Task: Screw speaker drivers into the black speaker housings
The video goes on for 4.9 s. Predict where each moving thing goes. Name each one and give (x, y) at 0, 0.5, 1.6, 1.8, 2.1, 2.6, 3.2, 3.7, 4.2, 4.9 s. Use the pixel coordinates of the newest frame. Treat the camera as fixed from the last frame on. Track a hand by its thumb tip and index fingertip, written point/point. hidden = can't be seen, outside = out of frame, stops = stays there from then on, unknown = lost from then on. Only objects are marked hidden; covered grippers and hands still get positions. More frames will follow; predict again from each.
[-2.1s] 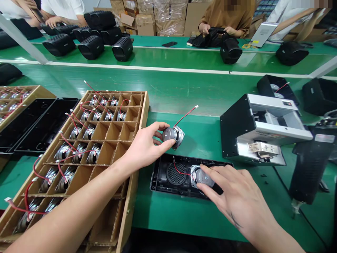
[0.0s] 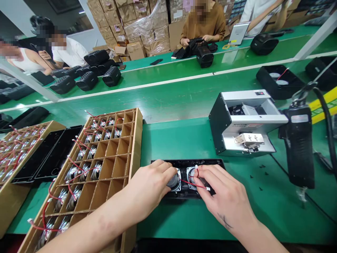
round speaker driver with red wire: (195, 178) (194, 178) (205, 175) stops
black corded electric screwdriver: (300, 149) (300, 149) (293, 145) (326, 148) outside outside outside outside (287, 130) (286, 115)
left hand: (166, 186)/(174, 179) (170, 183)/(177, 181) (187, 204)/(206, 178) (183, 193)/(203, 174) (194, 190)/(206, 171) (192, 189)/(206, 171) (194, 191)/(206, 171) (195, 197)/(206, 177) (195, 197)/(206, 175) (195, 193)/(209, 175)
right hand: (200, 177)/(196, 178) (199, 177)/(197, 178) (288, 134)/(284, 139) (332, 135)/(301, 139) outside unknown

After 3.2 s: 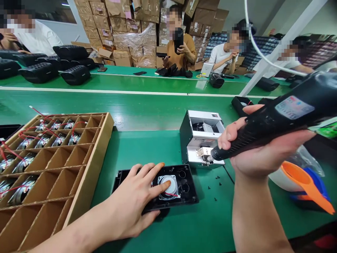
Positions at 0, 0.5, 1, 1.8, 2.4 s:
black corded electric screwdriver: (276, 121) (237, 138) (201, 155) (213, 139) (198, 145)
left hand: (156, 209)/(170, 185) (155, 217)/(169, 193) (156, 216)/(170, 190) (156, 212)/(172, 190) (154, 207)/(171, 189)

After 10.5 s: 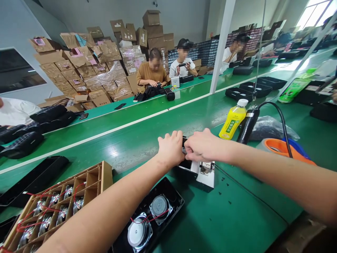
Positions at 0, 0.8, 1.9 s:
left hand: (185, 150)/(181, 140) (185, 150)/(181, 140) (173, 185)/(179, 176)

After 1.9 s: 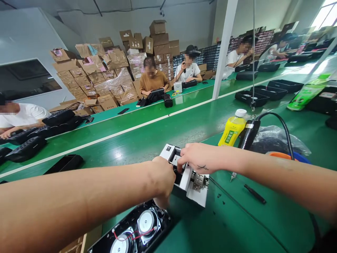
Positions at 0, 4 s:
small black-handled manual screwdriver: (254, 194) (235, 183)
left hand: (160, 201)/(168, 190) (186, 165)/(187, 156)
right hand: (192, 168)/(183, 171) (198, 180)/(189, 170)

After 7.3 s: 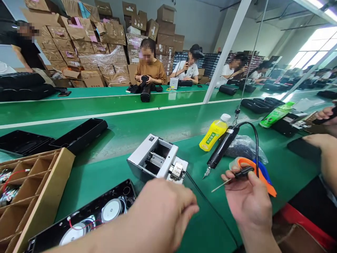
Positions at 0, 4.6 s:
small black-handled manual screwdriver: (240, 174) (206, 185)
left hand: (191, 214)/(191, 221) (107, 169)/(115, 156)
right hand: (243, 169)/(234, 166) (243, 158)/(239, 153)

